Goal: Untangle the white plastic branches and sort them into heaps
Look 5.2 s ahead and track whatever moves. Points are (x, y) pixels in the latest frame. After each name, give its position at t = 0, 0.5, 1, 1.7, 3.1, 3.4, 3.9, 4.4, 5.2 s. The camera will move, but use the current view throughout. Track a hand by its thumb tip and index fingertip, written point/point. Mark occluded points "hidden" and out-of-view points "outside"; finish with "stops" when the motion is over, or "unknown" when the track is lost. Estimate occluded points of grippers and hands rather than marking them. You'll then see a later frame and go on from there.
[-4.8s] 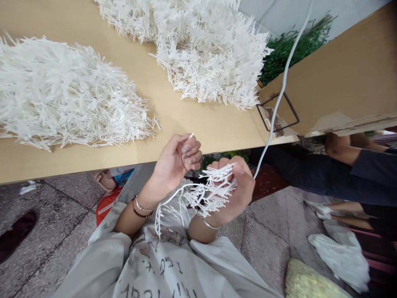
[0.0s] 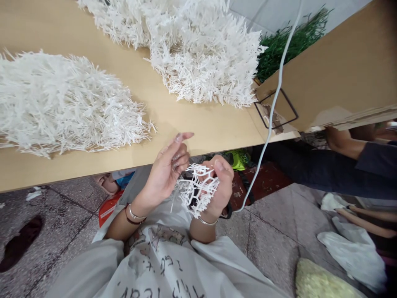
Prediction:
white plastic branch: (197, 189) (202, 188) (197, 215) (184, 207) (169, 180) (164, 180) (149, 178) (150, 178) (153, 185)
left hand: (181, 135)/(191, 138) (207, 165)/(196, 183) (199, 160)/(173, 184) (151, 145)/(151, 154) (100, 88)/(121, 84) (110, 81)/(119, 83) (138, 148)/(145, 134) (148, 159)/(151, 173) (96, 116)/(121, 137)
right hand: (213, 160)/(213, 179) (220, 156)/(215, 176) (215, 185)/(208, 199) (201, 169)/(205, 192) (189, 154)/(195, 176) (183, 155)/(186, 175) (154, 144)/(169, 172) (155, 149)/(156, 173) (178, 145)/(186, 168)

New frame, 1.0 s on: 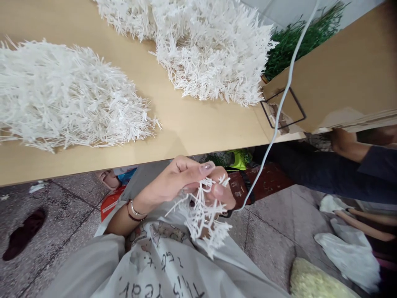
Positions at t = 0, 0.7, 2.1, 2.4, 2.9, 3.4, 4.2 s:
white plastic branch: (203, 215) (190, 206) (174, 178) (169, 178) (157, 176) (157, 176) (160, 183)
left hand: (208, 159)/(179, 183) (156, 142)/(156, 152) (107, 80)/(129, 76) (116, 73)/(125, 76) (146, 144)/(154, 130) (155, 156)/(158, 171) (102, 110)/(127, 133)
right hand: (225, 185)/(214, 199) (208, 168)/(211, 191) (196, 153)/(200, 175) (190, 153)/(191, 173) (163, 140)/(177, 170) (162, 147)/(163, 171) (187, 142)/(193, 167)

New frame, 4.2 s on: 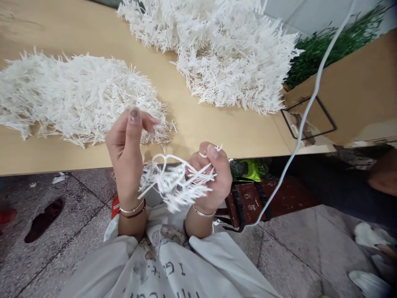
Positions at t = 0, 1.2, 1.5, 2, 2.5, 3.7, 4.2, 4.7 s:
white plastic branch: (177, 182) (212, 197) (212, 189) (224, 195) (213, 176) hidden (155, 174) (156, 173)
left hand: (134, 111)/(152, 133) (165, 148)/(145, 97) (163, 149)/(148, 105) (221, 205)/(214, 174) (207, 183)/(196, 183) unknown
right hand: (209, 145)/(211, 170) (254, 151)/(240, 175) (247, 144)/(238, 172) (258, 144)/(240, 178) (238, 162)/(215, 171) (253, 143)/(229, 171) (149, 107)/(164, 117) (164, 96)/(165, 125)

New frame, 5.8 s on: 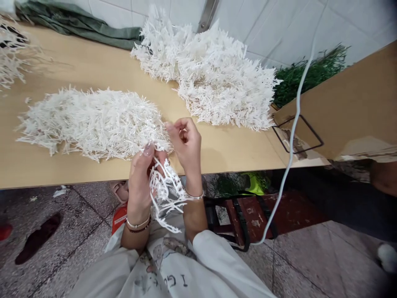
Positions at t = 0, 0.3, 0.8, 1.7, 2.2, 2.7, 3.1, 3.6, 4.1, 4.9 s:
white plastic branch: (165, 185) (166, 185) (163, 188) (137, 208) (138, 199) (126, 212) (160, 205) (176, 187) (174, 186) (167, 186)
left hand: (148, 144)/(156, 162) (159, 148)/(162, 170) (165, 153)/(163, 177) (143, 161)/(137, 196) (145, 158)/(142, 192) (130, 179)/(134, 204) (163, 156)/(160, 191) (172, 154)/(171, 181) (165, 152)/(157, 180) (159, 149)/(159, 177)
right hand: (167, 124)/(172, 130) (175, 149)/(167, 153) (172, 150)/(168, 171) (176, 132)/(180, 151) (168, 138)/(165, 153) (218, 160)/(210, 184) (160, 132)/(168, 141) (193, 168)/(181, 176) (179, 175)/(180, 174) (173, 172)/(188, 188)

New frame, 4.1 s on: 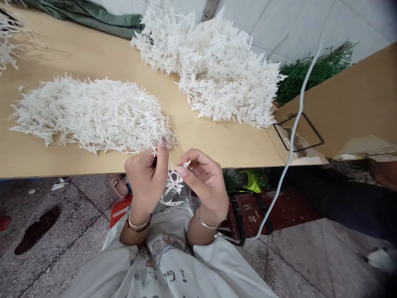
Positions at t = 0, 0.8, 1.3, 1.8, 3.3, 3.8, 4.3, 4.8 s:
white plastic branch: (172, 180) (165, 179) (168, 193) (121, 189) (148, 184) (144, 173) (138, 162) (132, 162)
small white plastic sprig: hidden hidden hidden (192, 162) (167, 167) (185, 129) hidden hidden
left hand: (164, 145)/(156, 174) (158, 142)/(157, 170) (184, 182)/(165, 198) (131, 163)/(130, 170) (160, 155)/(143, 171) (137, 131)/(129, 156) (131, 130)/(138, 146) (120, 134)/(127, 141)
right hand: (178, 168)/(179, 167) (172, 165)/(187, 182) (182, 162)/(190, 185) (191, 147)/(195, 174) (171, 167)/(176, 183) (179, 128)/(181, 143) (169, 129)/(161, 120) (173, 128)/(167, 126)

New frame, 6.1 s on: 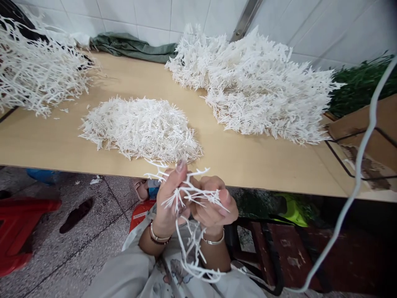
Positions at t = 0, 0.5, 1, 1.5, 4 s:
white plastic branch: (188, 202) (180, 205) (178, 188) (177, 177) (140, 191)
left hand: (184, 161)/(175, 198) (165, 153)/(164, 189) unknown
right hand: (223, 187)/(221, 209) (245, 157)/(234, 178) (186, 141)/(188, 140) (186, 167)/(189, 169) (167, 229)/(176, 241)

